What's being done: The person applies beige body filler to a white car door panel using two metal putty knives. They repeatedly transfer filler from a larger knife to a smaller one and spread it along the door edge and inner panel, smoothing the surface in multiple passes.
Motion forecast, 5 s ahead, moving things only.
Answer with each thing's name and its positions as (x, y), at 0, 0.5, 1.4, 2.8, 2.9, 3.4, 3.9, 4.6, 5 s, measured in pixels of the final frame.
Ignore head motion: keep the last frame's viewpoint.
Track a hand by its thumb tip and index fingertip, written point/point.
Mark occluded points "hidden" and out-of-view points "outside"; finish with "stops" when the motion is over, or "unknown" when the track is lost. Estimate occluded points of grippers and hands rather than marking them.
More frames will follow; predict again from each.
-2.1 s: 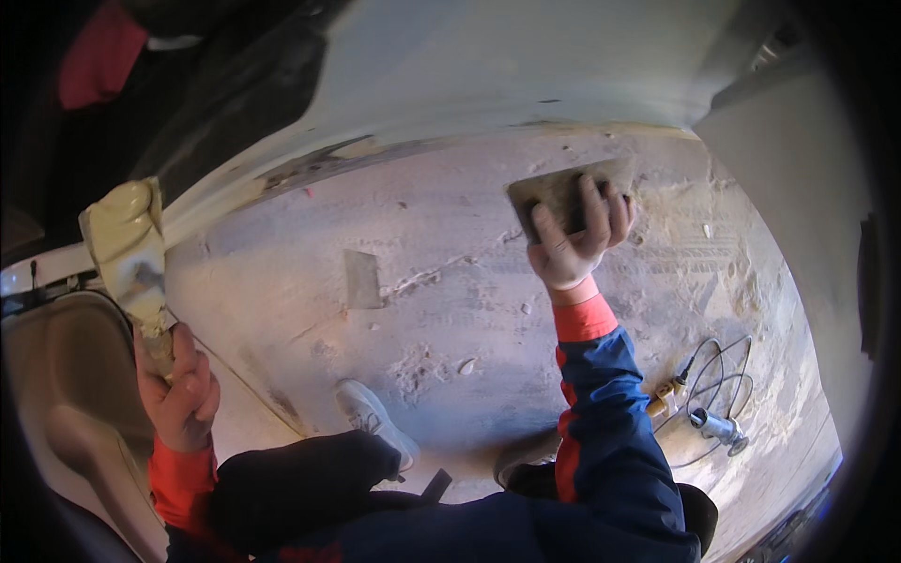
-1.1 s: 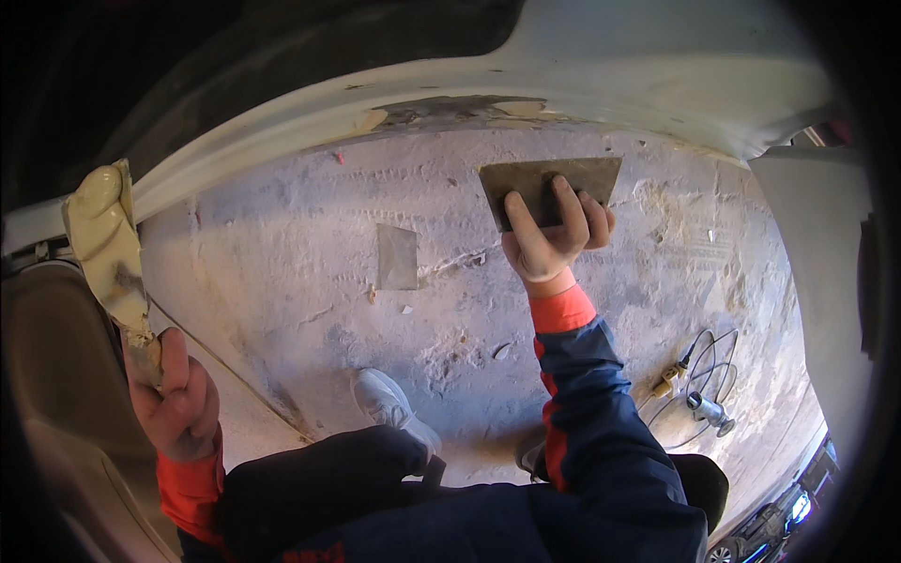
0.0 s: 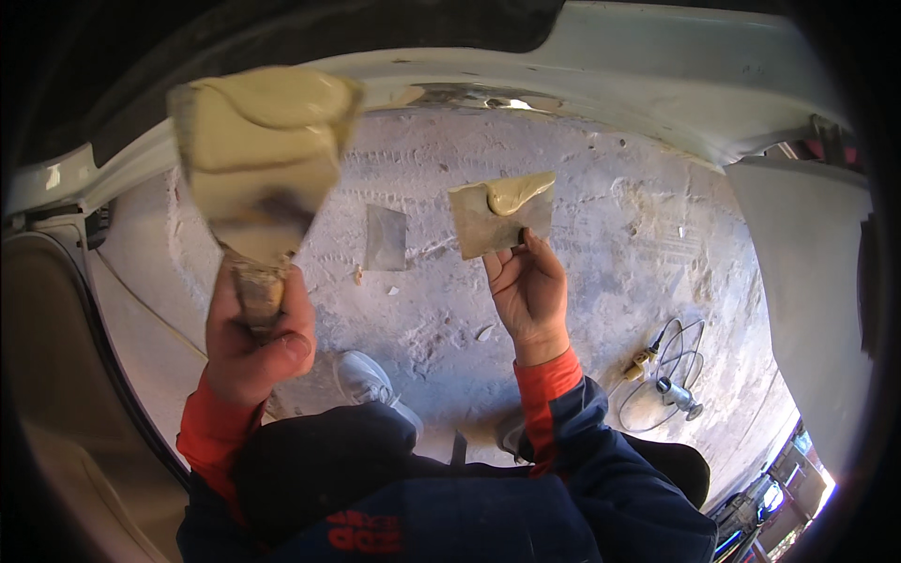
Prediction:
wide putty knife with handle: (262, 197) (425, 276) (397, 208) (411, 231) (433, 255) (447, 268) (433, 261) (420, 252) (396, 207)
rectangular metal filler spreader: (503, 214) (564, 235) (439, 292) (618, 187) (613, 190) (550, 225) (567, 191) (522, 243) (548, 199)
left hand: (295, 341)/(278, 227) (380, 317)/(402, 328) (423, 313)/(430, 254) (375, 287)/(410, 285) (387, 300)/(427, 307) (399, 308)/(422, 322) (386, 307)/(408, 322) (366, 294)/(398, 299) (380, 272)/(406, 238)
right hand: (529, 233)/(519, 205) (576, 272)/(577, 206) (471, 258)/(431, 235) (656, 212)/(648, 174) (641, 223)/(645, 181) (554, 272)/(545, 214) (589, 223)/(583, 192) (540, 284)/(531, 244) (557, 222)/(556, 181)

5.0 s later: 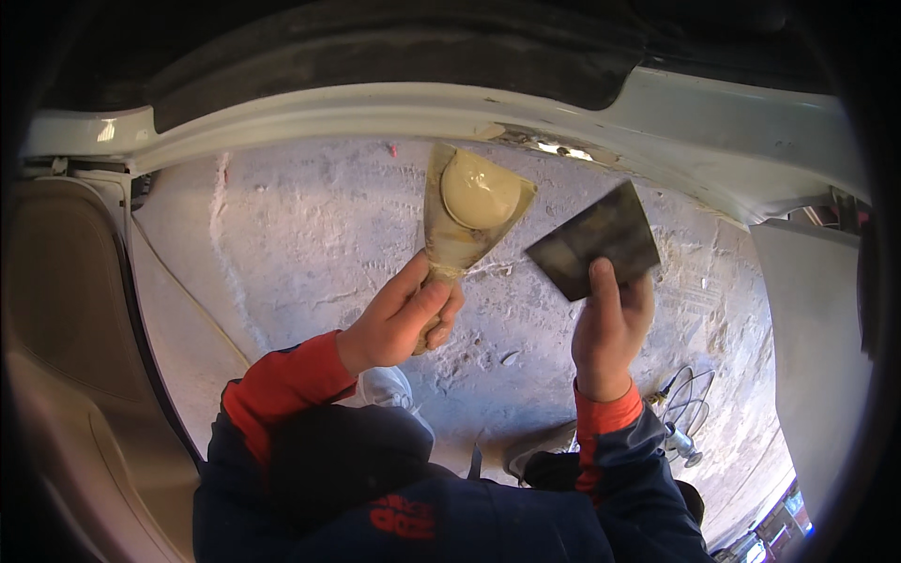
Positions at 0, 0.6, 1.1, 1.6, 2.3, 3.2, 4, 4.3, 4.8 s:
wide putty knife with handle: (463, 229) (462, 230) (404, 236) (362, 241) (379, 235) (367, 230) (347, 231) (352, 228) (398, 213)
rectangular metal filler spreader: (597, 242) (495, 264) (608, 274) (585, 212) (622, 203) (555, 207) (544, 175) (530, 208) (423, 246)
left hand: (442, 287)/(467, 259) (453, 317)/(459, 278) (406, 317)/(411, 275) (369, 321)/(370, 279) (380, 315)/(383, 272) (368, 308)/(373, 261) (344, 309)/(354, 267) (355, 298)/(360, 269) (416, 312)/(417, 263)
right hand: (602, 264)/(605, 227) (526, 289)/(498, 258) (596, 292)/(605, 272) (564, 228)/(553, 213) (600, 216)/(594, 197) (528, 218)/(519, 206) (525, 190)/(506, 170) (513, 235)/(506, 206) (442, 283)/(403, 248)

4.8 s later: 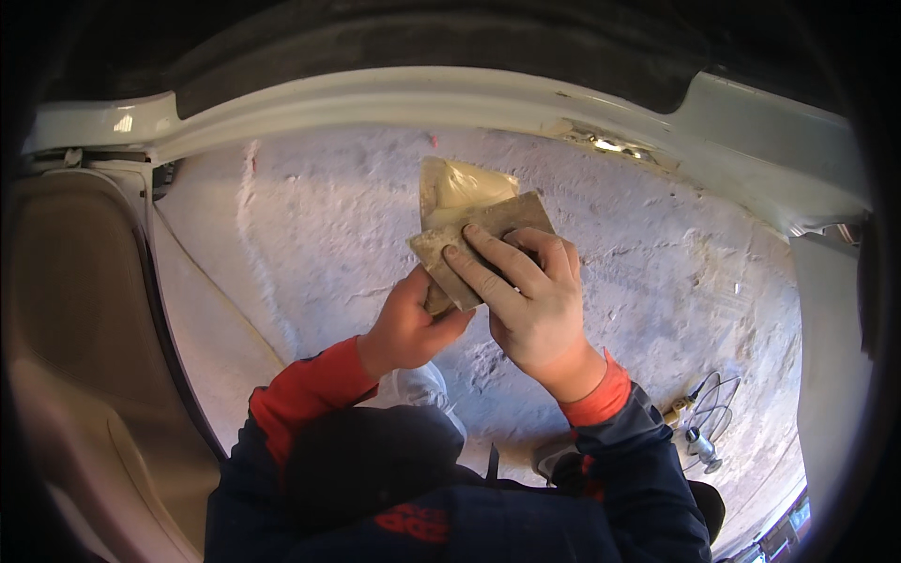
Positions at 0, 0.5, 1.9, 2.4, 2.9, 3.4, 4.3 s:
wide putty knife with handle: (450, 208) (388, 228) (367, 223) (364, 221) (367, 222) (488, 293) (561, 286)
rectangular metal filler spreader: (483, 246) (582, 223) (540, 183) (517, 160) (519, 207) (636, 238) (692, 272)
left hand: (468, 315)/(470, 263) (411, 300)/(402, 262) (375, 295)/(379, 243) (373, 291)/(373, 256) (359, 276)/(375, 261) (443, 324)/(466, 337) (511, 323)/(522, 338)
right hand: (500, 286)/(463, 248) (546, 239)/(539, 223) (513, 204)/(497, 185) (480, 175)/(468, 159) (522, 231)/(510, 201) (638, 268)/(662, 224) (676, 314)/(680, 295)

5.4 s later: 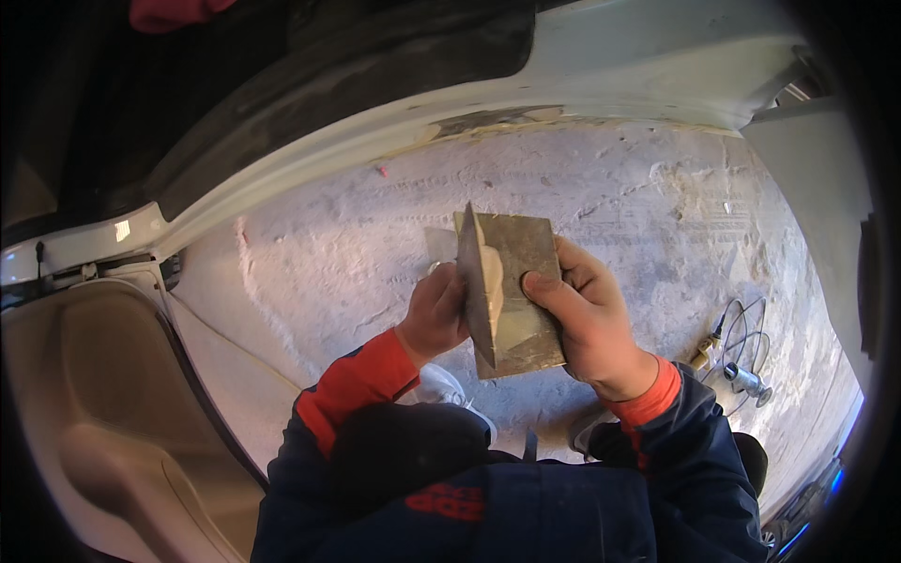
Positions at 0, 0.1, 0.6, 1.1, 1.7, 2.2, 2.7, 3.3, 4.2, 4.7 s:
wide putty knife with handle: (474, 286) (468, 281) (496, 314) (499, 269) (462, 265) (444, 225) (453, 232) (398, 238) (475, 276) (469, 281)
rectangular metal filler spreader: (517, 296) (520, 293) (555, 308) (603, 221) (575, 209) (581, 211) (506, 255) (641, 199) (608, 206) (562, 276)
left hand: (471, 286)/(478, 255) (472, 287)/(478, 261) (465, 307)/(486, 289) (459, 301)/(479, 322) (427, 298)/(458, 292) (429, 272)/(451, 260) (446, 282)/(463, 285) (387, 282)/(408, 301) (442, 312)/(468, 309) (435, 314)/(450, 329)
right hand: (529, 275)/(505, 247) (542, 276)/(512, 246) (592, 287)/(554, 250) (604, 256)/(607, 214) (591, 253)/(585, 220) (593, 229)/(587, 198) (530, 282)/(490, 256) (658, 207)/(660, 200) (621, 223)/(618, 188) (564, 289)/(533, 261)

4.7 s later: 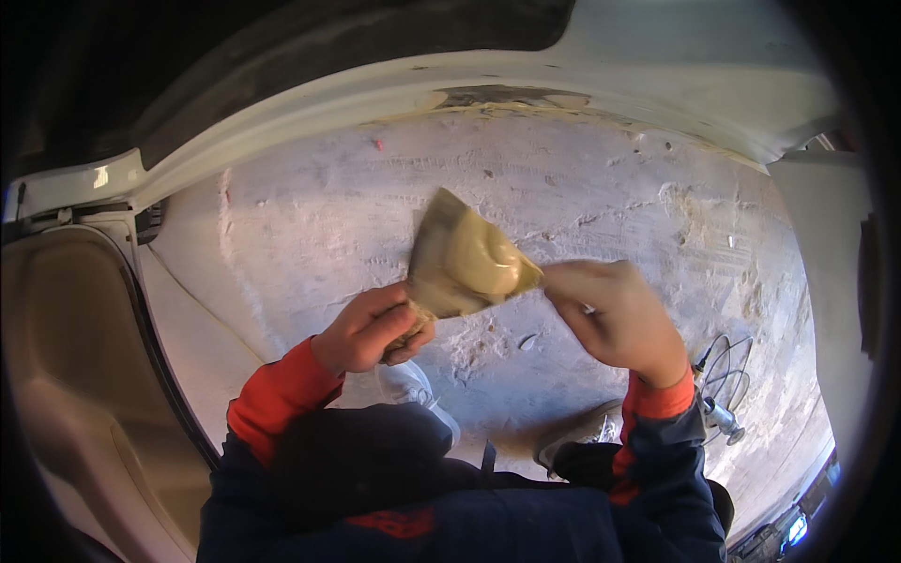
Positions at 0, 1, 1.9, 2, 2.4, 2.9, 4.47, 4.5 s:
wide putty knife with handle: (453, 274) (400, 223) (394, 233) (399, 232) (401, 233) (400, 233) (397, 240) (396, 240)
rectangular metal filler spreader: (560, 284) (529, 254) (737, 196) (738, 194) (741, 183) (723, 171) (655, 153) (655, 153)
left hand: (411, 306)/(425, 326) (378, 265)/(404, 258) (367, 265)/(393, 267) (375, 265)/(398, 268) (377, 263)/(398, 268) (375, 263)/(399, 267) (374, 268)/(384, 298) (373, 268)/(382, 299)
right hand: (560, 299)/(530, 262) (543, 265)/(523, 244) (738, 200)/(748, 189) (738, 198)/(752, 188) (729, 184)/(754, 178) (700, 174)/(736, 166) (630, 166)/(678, 139) (629, 166)/(676, 139)

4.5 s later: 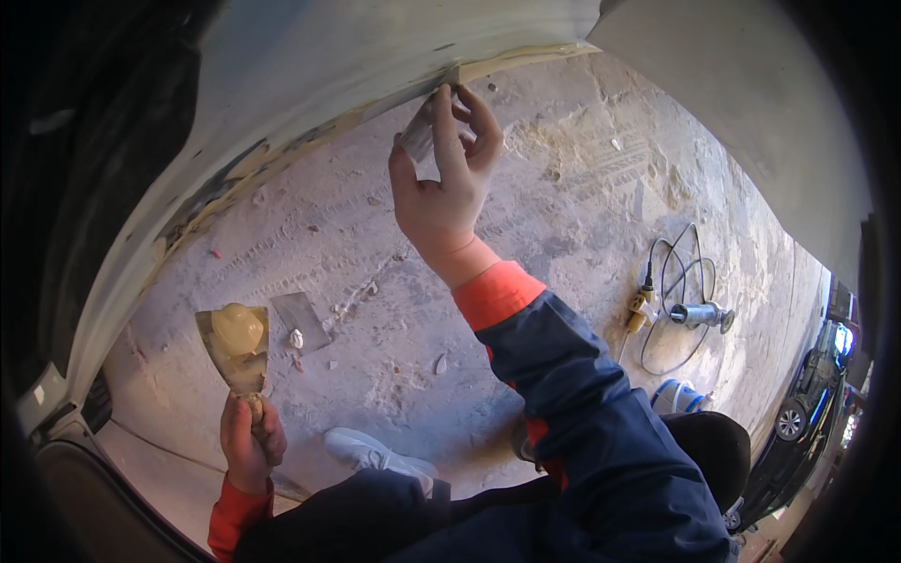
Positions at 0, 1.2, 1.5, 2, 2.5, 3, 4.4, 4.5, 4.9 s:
wide putty knife with handle: (239, 358) (210, 359) (220, 341) (184, 372) (182, 380) (180, 382) (171, 395) stops
rectangular metal filler spreader: (427, 121) (295, 320) (258, 349) (356, 215) (402, 156) (348, 160) (230, 252) (223, 257) (202, 281)
left hand: (231, 395)/(258, 413) (214, 412)/(236, 399) (236, 397)/(250, 379) (191, 413)/(210, 383) (188, 420)/(211, 393) (188, 422)/(209, 397) (179, 430)/(196, 406) stops
right hand: (410, 154)/(436, 89) (326, 332)/(282, 304) (300, 391)/(237, 364) (361, 242)/(365, 197) (396, 186)/(428, 138) (336, 199)/(345, 147) (237, 274)/(212, 238) (231, 278)/(203, 245) (212, 294)/(182, 268)

